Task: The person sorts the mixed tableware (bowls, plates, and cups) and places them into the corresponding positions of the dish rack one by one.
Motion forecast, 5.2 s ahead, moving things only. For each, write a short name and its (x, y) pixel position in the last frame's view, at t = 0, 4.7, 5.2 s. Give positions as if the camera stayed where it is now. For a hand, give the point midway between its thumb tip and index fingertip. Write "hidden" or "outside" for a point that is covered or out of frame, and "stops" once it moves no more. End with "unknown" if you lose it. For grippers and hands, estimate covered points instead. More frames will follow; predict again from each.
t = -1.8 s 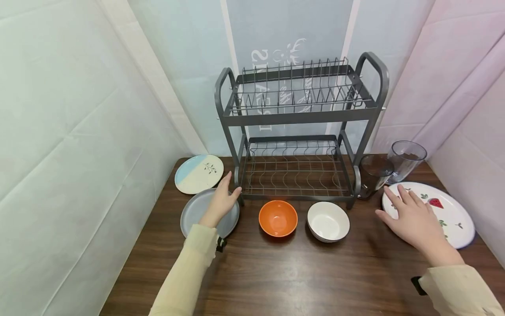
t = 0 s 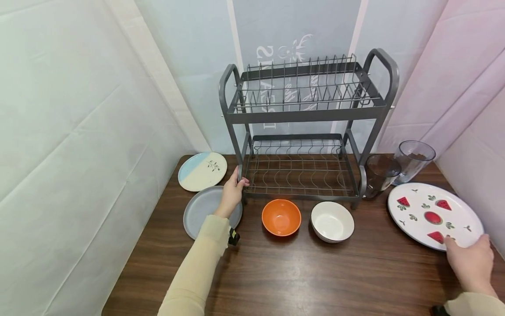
white plate with watermelon pattern: (435, 217) (413, 215) (391, 208)
right hand: (480, 241) (455, 245) (431, 234)

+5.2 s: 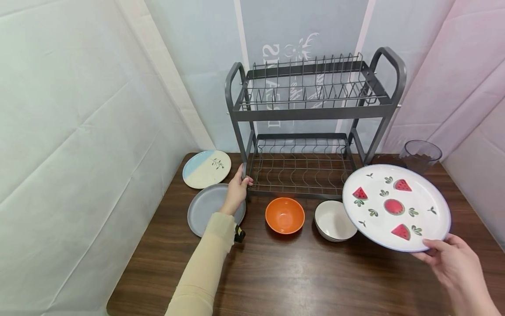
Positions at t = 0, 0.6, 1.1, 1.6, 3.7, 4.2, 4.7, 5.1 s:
white plate with watermelon pattern: (396, 208) (377, 197) (373, 186) (377, 175) (386, 148) (384, 139) (385, 125) (384, 118)
right hand: (437, 235) (414, 222) (412, 207) (417, 199) (431, 175) (429, 162) (432, 148) (433, 141)

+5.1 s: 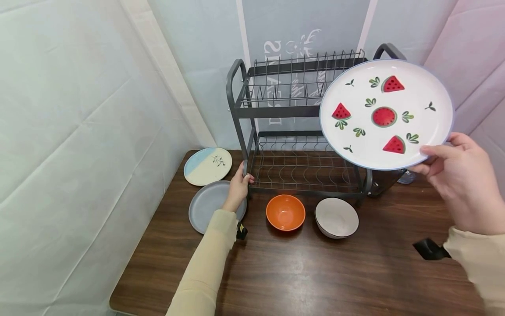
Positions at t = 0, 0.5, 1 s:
white plate with watermelon pattern: (386, 115) (380, 100) (376, 83)
right hand: (435, 138) (430, 120) (429, 98)

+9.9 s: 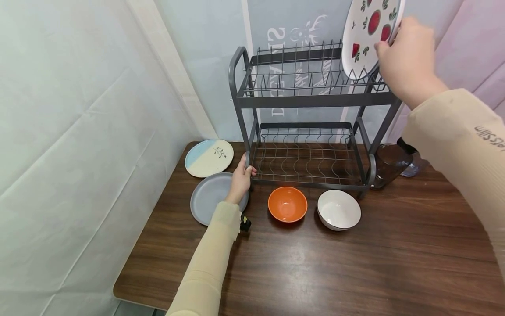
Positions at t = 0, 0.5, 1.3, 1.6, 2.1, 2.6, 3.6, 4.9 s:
left hand: (252, 158) (251, 159) (251, 159) (251, 158) (251, 158) (251, 158) (251, 159) (217, 185)
right hand: (392, 28) (394, 47) (411, 88) (412, 115) (397, 153) (389, 166) (374, 166) (376, 166)

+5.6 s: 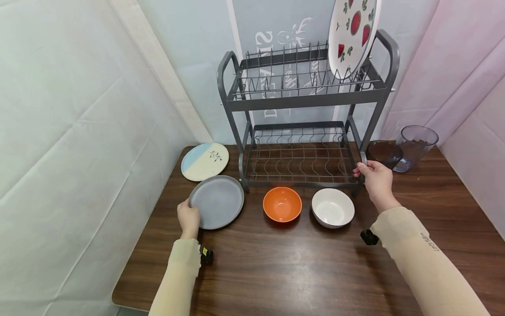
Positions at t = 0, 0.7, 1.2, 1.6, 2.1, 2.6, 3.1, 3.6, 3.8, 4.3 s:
gray plate: (216, 202) (215, 202) (215, 202) (215, 203) (217, 203) (211, 205) (205, 207) (211, 202) (217, 199) (234, 192)
left hand: (191, 205) (189, 213) (193, 221) (191, 220) (197, 220) (192, 220) (184, 226) (188, 222) (193, 217) (211, 209)

